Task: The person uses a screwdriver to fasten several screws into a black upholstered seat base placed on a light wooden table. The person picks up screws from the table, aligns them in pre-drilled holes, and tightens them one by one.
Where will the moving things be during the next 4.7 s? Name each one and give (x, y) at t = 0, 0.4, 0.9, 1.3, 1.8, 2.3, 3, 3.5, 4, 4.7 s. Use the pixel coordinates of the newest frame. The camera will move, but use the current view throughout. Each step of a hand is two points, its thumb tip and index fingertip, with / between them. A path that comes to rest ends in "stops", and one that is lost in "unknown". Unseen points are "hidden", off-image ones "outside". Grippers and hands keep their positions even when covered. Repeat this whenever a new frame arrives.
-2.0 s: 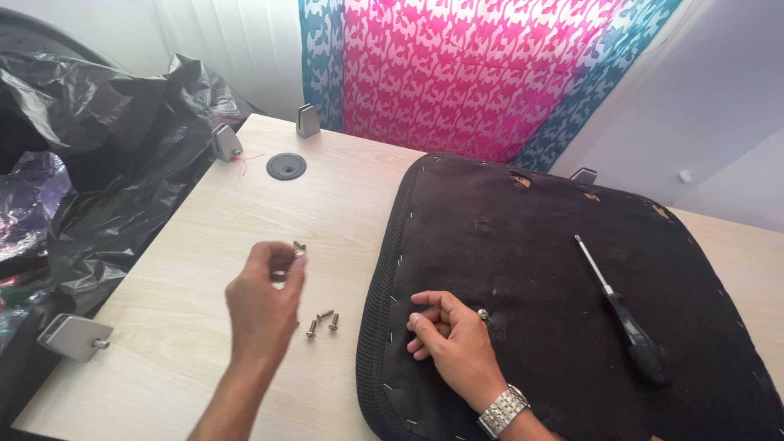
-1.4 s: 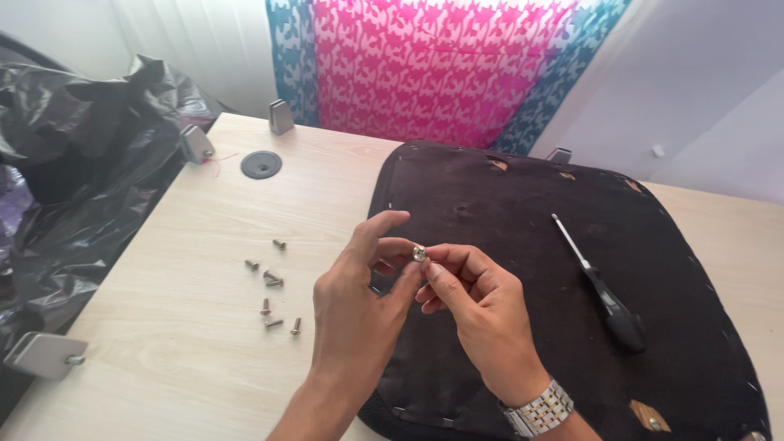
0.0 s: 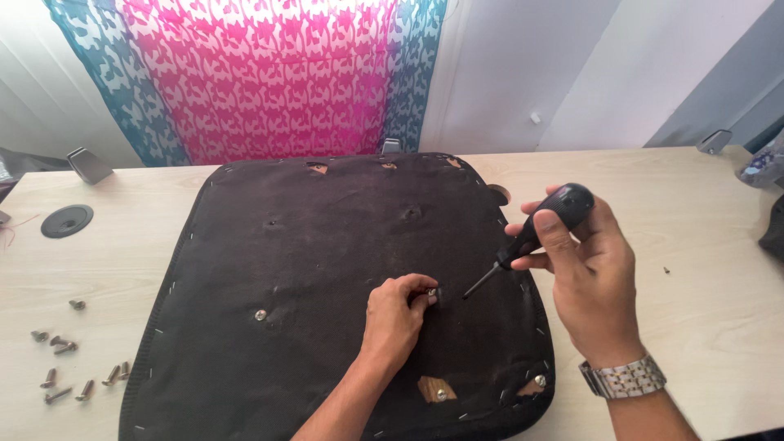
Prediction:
black-handled screwdriver: (522, 246) (500, 243) (490, 241) (481, 239) (476, 241) (474, 243) (472, 240) (472, 242) (462, 235) (465, 242)
left hand: (428, 293)/(436, 282) (439, 304)/(442, 295) (443, 304)/(445, 293) (443, 304)/(443, 287) (444, 302)/(442, 294) (441, 302)/(442, 294) (441, 305)/(439, 299) stops
right hand: (546, 213)/(545, 195) (521, 217)/(521, 189) (504, 219)/(504, 189) (493, 218)/(495, 188) (478, 225)/(494, 186) (468, 218)/(495, 195) (474, 220)/(509, 169) (483, 214)/(511, 179) (477, 215)/(492, 172) (469, 218)/(495, 171)

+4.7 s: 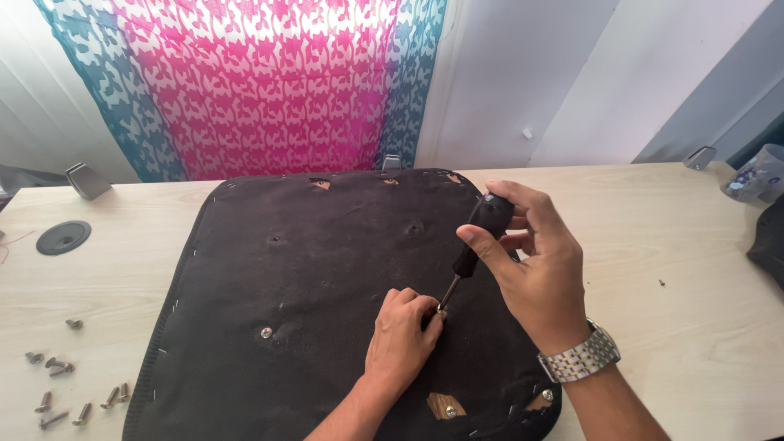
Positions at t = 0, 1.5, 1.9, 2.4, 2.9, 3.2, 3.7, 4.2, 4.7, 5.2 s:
right hand: (468, 232)/(492, 186) (477, 219)/(490, 192) (476, 219)/(488, 187) (483, 211)/(495, 186) (479, 215)/(488, 186) (472, 217)/(479, 184) (485, 209)/(487, 179) (465, 199)/(472, 174) (458, 204)/(466, 178) (452, 207)/(457, 175)

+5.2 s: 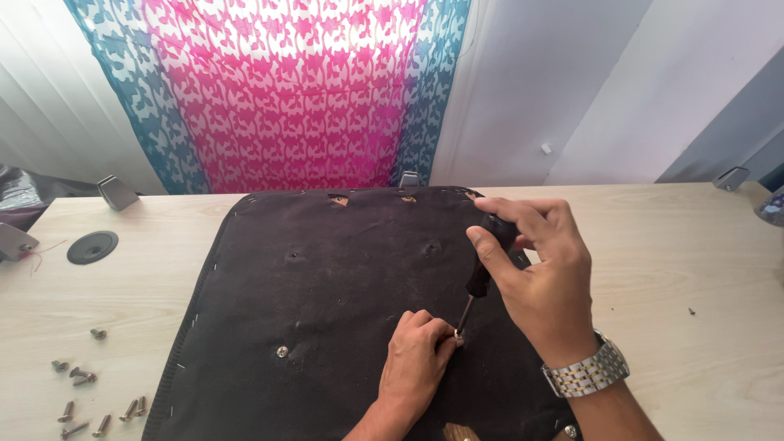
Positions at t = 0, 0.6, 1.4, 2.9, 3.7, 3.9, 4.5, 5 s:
right hand: (473, 232)/(479, 199) (481, 235)/(489, 197) (496, 232)/(508, 204) (467, 250)/(482, 217) (495, 236)/(496, 210) (487, 237)/(494, 214) (492, 235)/(505, 214) (493, 239)/(504, 213)

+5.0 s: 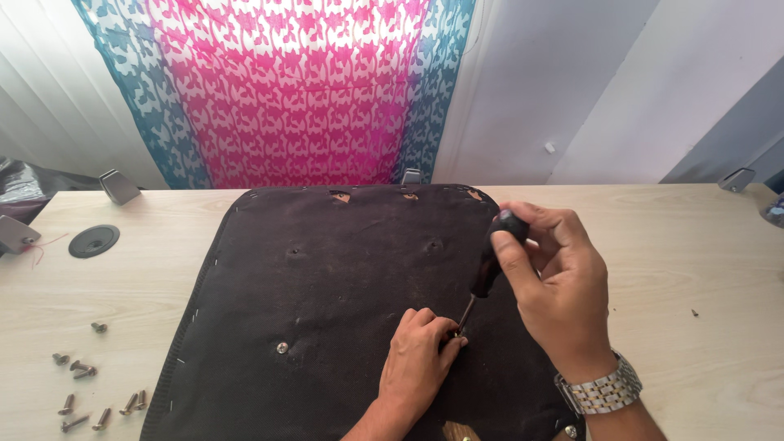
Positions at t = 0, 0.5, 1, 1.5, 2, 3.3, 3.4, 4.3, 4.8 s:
black-handled screwdriver: (486, 276) (483, 277) (486, 282) (483, 275) (481, 278) (484, 286) (485, 284) (494, 295) (491, 281)
left hand: (462, 340)/(455, 334) (462, 341)/(455, 334) (461, 340)/(454, 334) (462, 341)/(454, 334) (461, 340)/(453, 332) (462, 341)/(452, 336) (462, 341)/(452, 335) (459, 350)/(437, 315) (449, 343)/(429, 337)
right hand: (498, 237)/(510, 211) (475, 247)/(504, 215) (475, 238)/(505, 217) (491, 238)/(499, 214) (480, 239)/(492, 214) (485, 237)/(494, 220) (490, 236)/(494, 216) (485, 255)/(500, 219) (501, 245)/(510, 211)

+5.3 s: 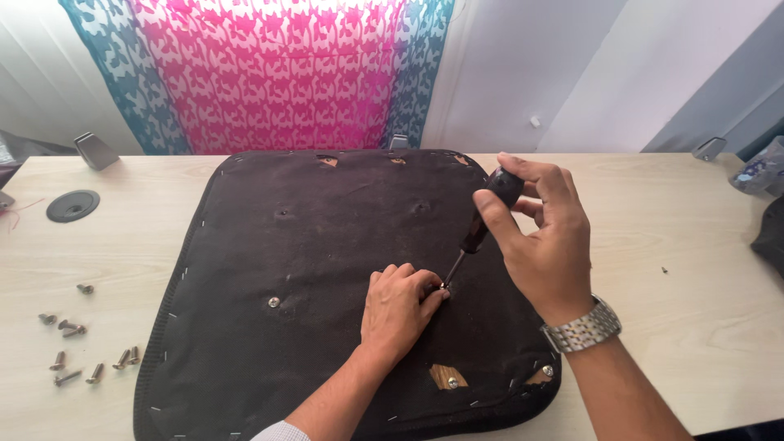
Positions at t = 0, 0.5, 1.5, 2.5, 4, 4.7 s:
right hand: (481, 198)/(500, 164) (480, 180)/(496, 152) (487, 187)/(493, 159) (468, 200)/(477, 163) (486, 207)/(493, 160) (492, 185)/(502, 161)

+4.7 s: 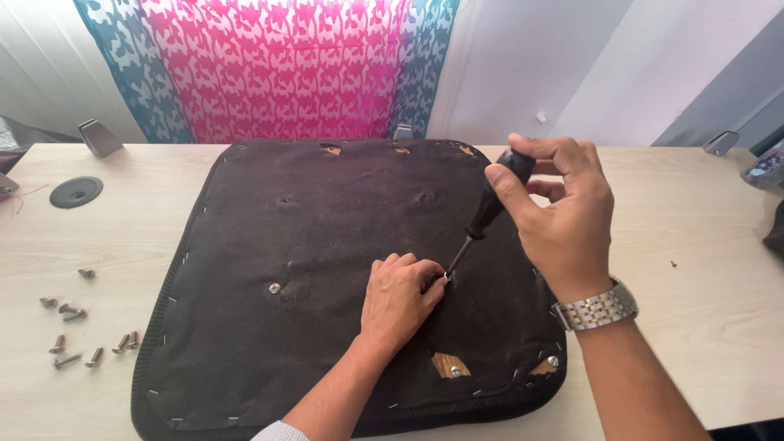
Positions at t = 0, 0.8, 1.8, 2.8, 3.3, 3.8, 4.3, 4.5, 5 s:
right hand: (498, 169)/(509, 145) (487, 175)/(499, 146) (490, 172)/(501, 152) (493, 182)/(502, 149) (486, 185)/(504, 148) (483, 186)/(500, 154) (482, 187)/(503, 144) (490, 183)/(507, 147) (496, 176)/(507, 144)

